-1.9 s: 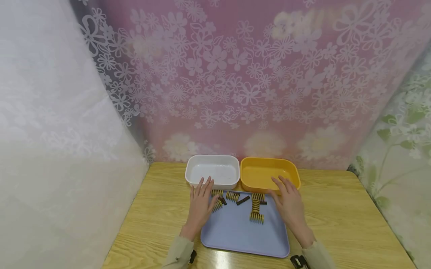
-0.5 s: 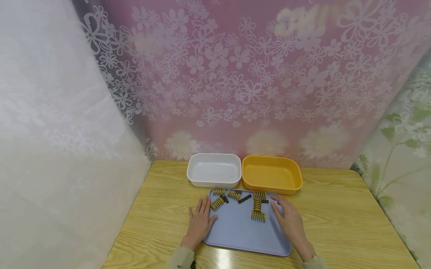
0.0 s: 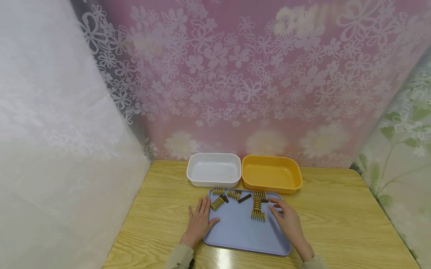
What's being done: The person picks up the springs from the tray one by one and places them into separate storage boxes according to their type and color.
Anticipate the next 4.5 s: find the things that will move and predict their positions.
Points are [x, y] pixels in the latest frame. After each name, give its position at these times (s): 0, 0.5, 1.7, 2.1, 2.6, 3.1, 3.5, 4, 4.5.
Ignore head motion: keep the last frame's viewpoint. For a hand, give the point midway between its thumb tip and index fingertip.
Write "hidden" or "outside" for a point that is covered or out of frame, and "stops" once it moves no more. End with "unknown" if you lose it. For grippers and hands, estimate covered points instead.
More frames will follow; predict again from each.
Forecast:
yellow coil spring: [258, 215] [257, 215] [257, 217] [258, 215] [262, 208] [268, 198] [271, 189] [270, 173] [267, 176]
right hand: [273, 202] [265, 209] [257, 215] [259, 213] [263, 205] [268, 196] [270, 186] [271, 173] [268, 176]

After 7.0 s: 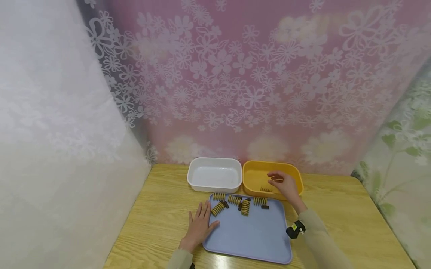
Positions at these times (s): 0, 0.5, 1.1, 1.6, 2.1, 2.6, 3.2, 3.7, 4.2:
small brown spring: [265, 207] [265, 207] [265, 207] [265, 207] [265, 209] [264, 210] [265, 211] [259, 207] [253, 198]
right hand: [272, 178] [272, 184] [273, 201] [270, 206] [269, 209] [263, 211] [264, 211] [258, 206] [252, 198]

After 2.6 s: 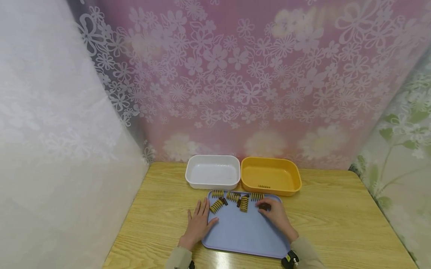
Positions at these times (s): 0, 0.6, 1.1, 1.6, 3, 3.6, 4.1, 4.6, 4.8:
small brown spring: [263, 206] [263, 207] [257, 203] [251, 194] [221, 171] [218, 178] [219, 183] stops
right hand: [262, 207] [263, 207] [257, 203] [250, 194] [222, 171] [222, 179] [220, 175] [227, 170] [232, 172]

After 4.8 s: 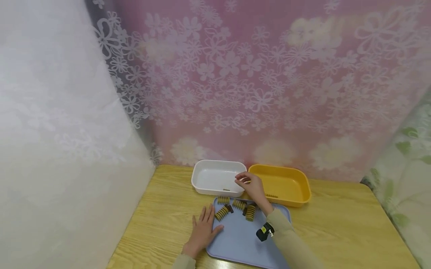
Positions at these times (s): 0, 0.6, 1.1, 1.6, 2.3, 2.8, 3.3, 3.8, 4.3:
right hand: [240, 179] [254, 191] [270, 201] [279, 206] [274, 205] [268, 207] [263, 208] [265, 202] [267, 203]

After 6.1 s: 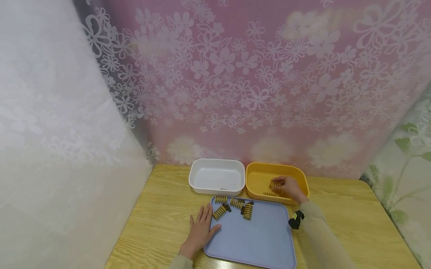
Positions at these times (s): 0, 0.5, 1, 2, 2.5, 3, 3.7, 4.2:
yellow coil spring: [248, 211] [248, 211] [248, 211] [248, 211] [248, 211] [249, 213] [253, 218] [254, 219]
right hand: [276, 185] [278, 175] [275, 180] [264, 201] [254, 205] [254, 210] [254, 217] [252, 219]

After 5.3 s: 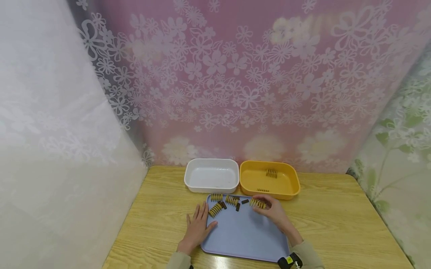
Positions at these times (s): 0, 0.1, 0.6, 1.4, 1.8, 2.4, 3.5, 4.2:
yellow coil spring: [257, 203] [259, 203] [267, 194] [274, 178] [271, 183] stops
right hand: [257, 202] [258, 201] [266, 192] [274, 177] [272, 183] [274, 179] [263, 195] [248, 199]

